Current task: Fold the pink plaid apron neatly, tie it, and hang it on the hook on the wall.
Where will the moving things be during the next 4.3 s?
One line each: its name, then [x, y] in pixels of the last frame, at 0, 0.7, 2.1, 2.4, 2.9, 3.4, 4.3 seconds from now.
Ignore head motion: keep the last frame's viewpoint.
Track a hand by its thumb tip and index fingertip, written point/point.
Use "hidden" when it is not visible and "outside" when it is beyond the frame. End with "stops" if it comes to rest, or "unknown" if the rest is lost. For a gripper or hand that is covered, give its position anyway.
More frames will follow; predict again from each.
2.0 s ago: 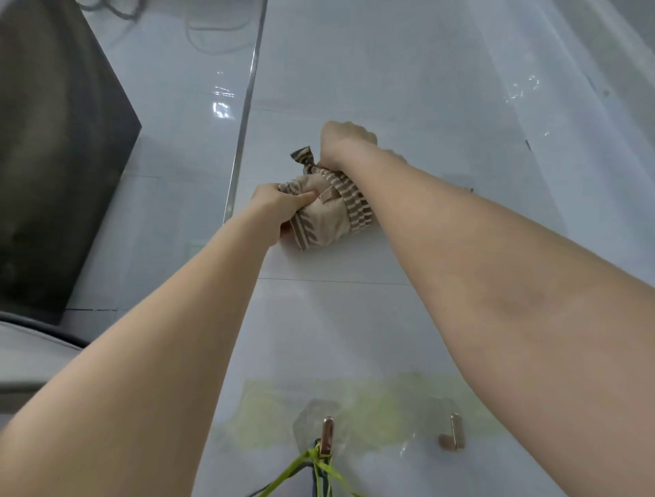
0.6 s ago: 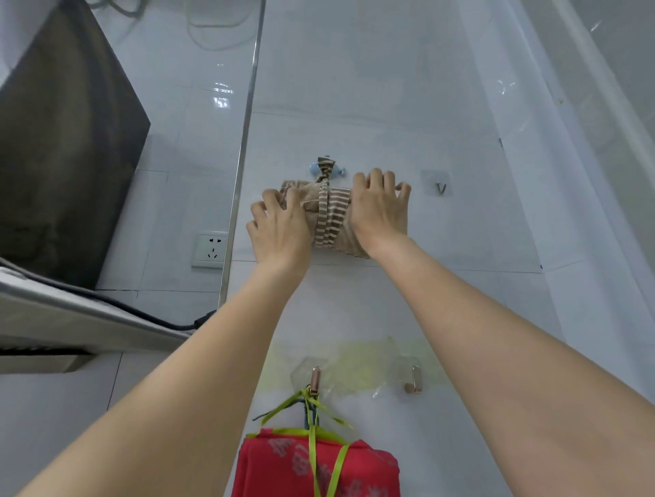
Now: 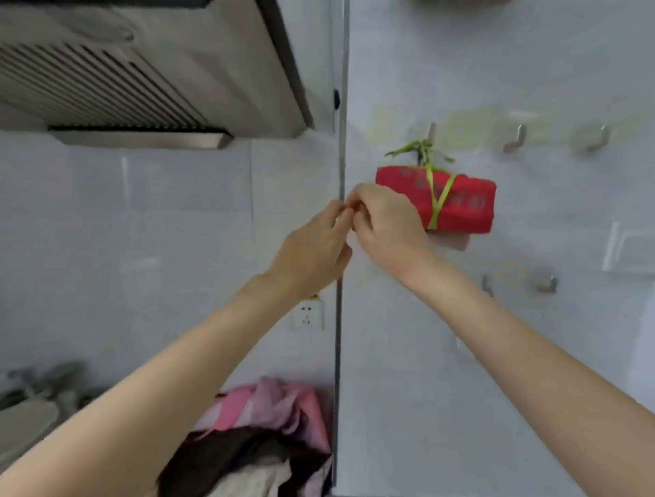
pink plaid apron: [274, 408] [274, 408] [144, 381] [153, 400] [134, 489] [115, 422] outside
left hand: [343, 239]/[348, 218] outside [51, 336]/[65, 320] [29, 442]/[47, 405] [76, 345]/[87, 344] outside outside
right hand: [360, 206]/[348, 210] outside [64, 285]/[59, 277] [72, 279]/[38, 279] [45, 367]/[92, 328] [41, 246]/[56, 250] outside

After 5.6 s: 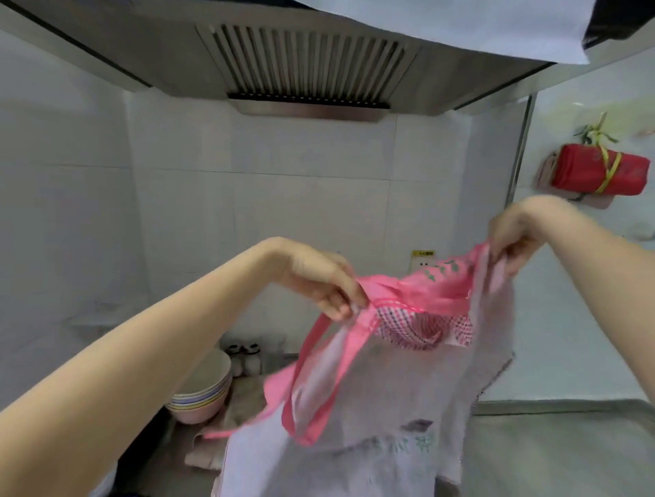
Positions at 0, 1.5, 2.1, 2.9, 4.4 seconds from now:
pink plaid apron: [379, 395] [358, 450] [359, 464] [368, 472] [362, 444]
left hand: [360, 306]/[362, 309] [312, 429]/[299, 437] [261, 478]/[259, 483] [266, 486]/[258, 487] [335, 354]/[346, 338]
right hand: [494, 265]/[498, 272] [307, 396]/[314, 404] [297, 374]/[300, 366] [356, 475]/[347, 471] [370, 340]/[359, 332]

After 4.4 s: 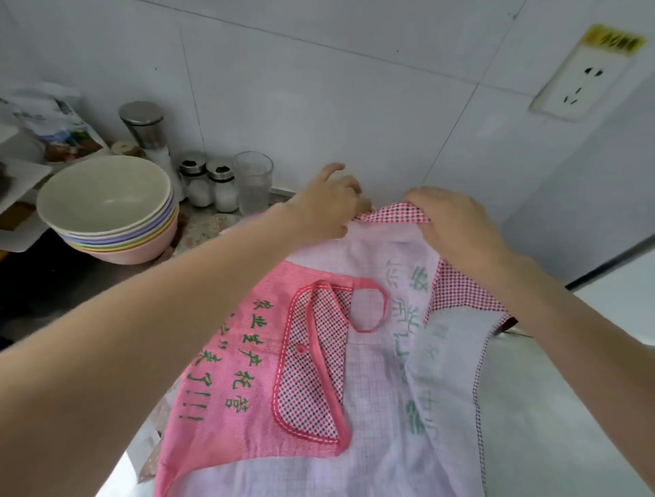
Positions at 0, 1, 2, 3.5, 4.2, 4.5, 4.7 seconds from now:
pink plaid apron: [353, 369] [334, 428] [376, 401] [368, 365] [340, 355] stops
left hand: [345, 219]/[371, 196] [304, 299]/[325, 272] [302, 319]/[315, 259] [252, 254]/[246, 248] [234, 292]/[239, 288] [250, 284]/[239, 282] [243, 287]/[243, 291]
right hand: [418, 215]/[401, 193] [432, 318]/[420, 295] [508, 255]/[505, 254] [382, 242]/[374, 243] [249, 244]/[255, 241] [241, 245]/[230, 248] [244, 232]/[240, 240]

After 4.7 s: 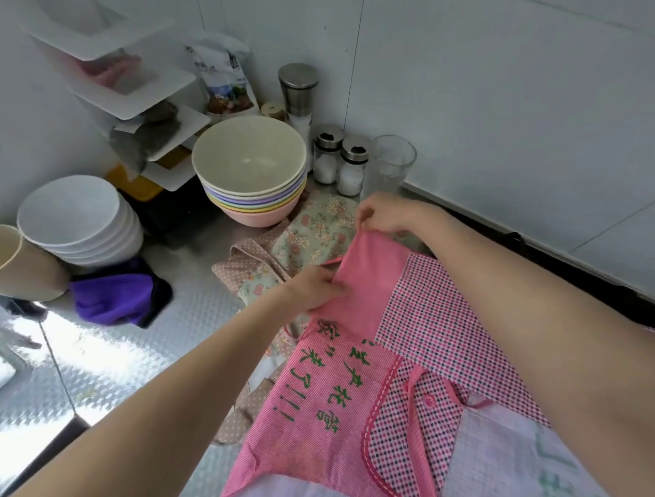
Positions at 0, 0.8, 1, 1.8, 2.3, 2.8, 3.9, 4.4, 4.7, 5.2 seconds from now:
pink plaid apron: [435, 400] [461, 413] [455, 420] outside outside outside [461, 435] [457, 428] [443, 416] [437, 418]
left hand: [346, 285]/[343, 287] [363, 284]/[395, 260] [353, 306]/[379, 262] [349, 476]/[363, 442] outside outside [310, 323]/[298, 304] [245, 406]/[228, 413] [257, 408]/[245, 395] [230, 402]/[225, 408]
right hand: [362, 225]/[355, 232] [390, 303]/[395, 267] [461, 322]/[493, 294] [440, 481]/[452, 423] outside outside [599, 484]/[588, 466] [311, 356]/[323, 336] [345, 326]/[352, 328] [353, 325]/[353, 298]

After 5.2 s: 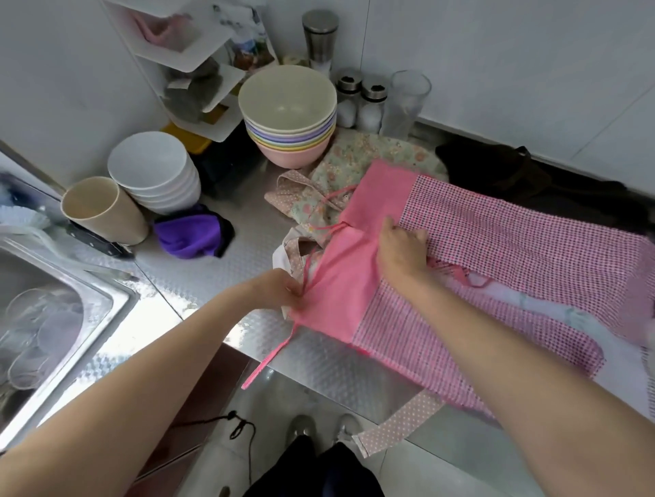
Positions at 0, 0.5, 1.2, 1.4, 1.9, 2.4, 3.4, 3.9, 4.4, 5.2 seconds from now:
pink plaid apron: [471, 287] [480, 301] [479, 308] [475, 308] [475, 305] [481, 312] [484, 313] [482, 368] [459, 369] [428, 357]
left hand: [304, 300]/[300, 306] [381, 320]/[395, 275] [429, 363]/[440, 291] [422, 363]/[432, 297] [428, 360]/[441, 281] [434, 220]/[454, 216] [432, 176]/[429, 159] [328, 349]/[337, 330] [344, 314]/[338, 314] [282, 323]/[287, 320]
right hand: [394, 233]/[390, 213] [392, 256]/[400, 244] outside outside [531, 391]/[553, 356] [555, 272]/[560, 248] [602, 238]/[612, 238] [562, 421]/[538, 392] [484, 385]/[500, 396] [331, 251]/[314, 256]

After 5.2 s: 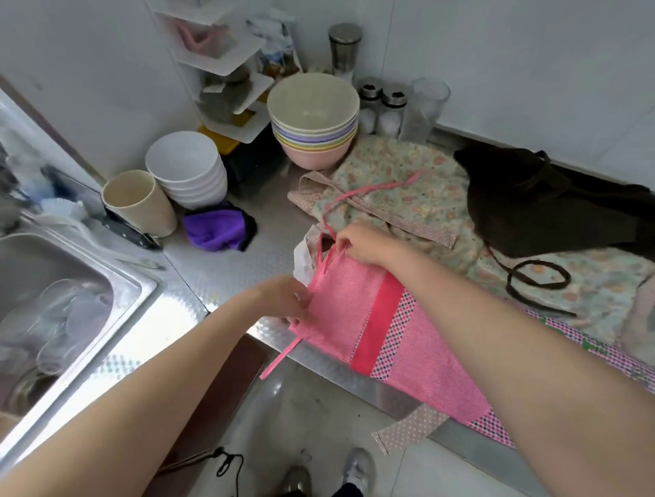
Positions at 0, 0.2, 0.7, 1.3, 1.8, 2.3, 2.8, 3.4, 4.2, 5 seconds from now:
pink plaid apron: [450, 354] [442, 353] [453, 361] [440, 362] [466, 371] [448, 341] [454, 284] [463, 277] [467, 286] [467, 288]
left hand: [303, 314]/[308, 311] [302, 301]/[300, 306] [311, 284]/[313, 286] [297, 324]/[295, 323] [296, 298]/[293, 297] [365, 200]/[370, 203] [429, 140]/[422, 134] [413, 225]/[416, 226] [393, 329]/[395, 337] [389, 330]/[384, 327]
right hand: [351, 247]/[335, 252] [357, 243]/[340, 251] [333, 255]/[334, 256] [332, 259]/[321, 255] [355, 265]/[365, 263] [461, 202]/[465, 184] [542, 146]/[539, 152] [503, 208]/[514, 184] [492, 392]/[477, 393] [417, 395]/[437, 353]

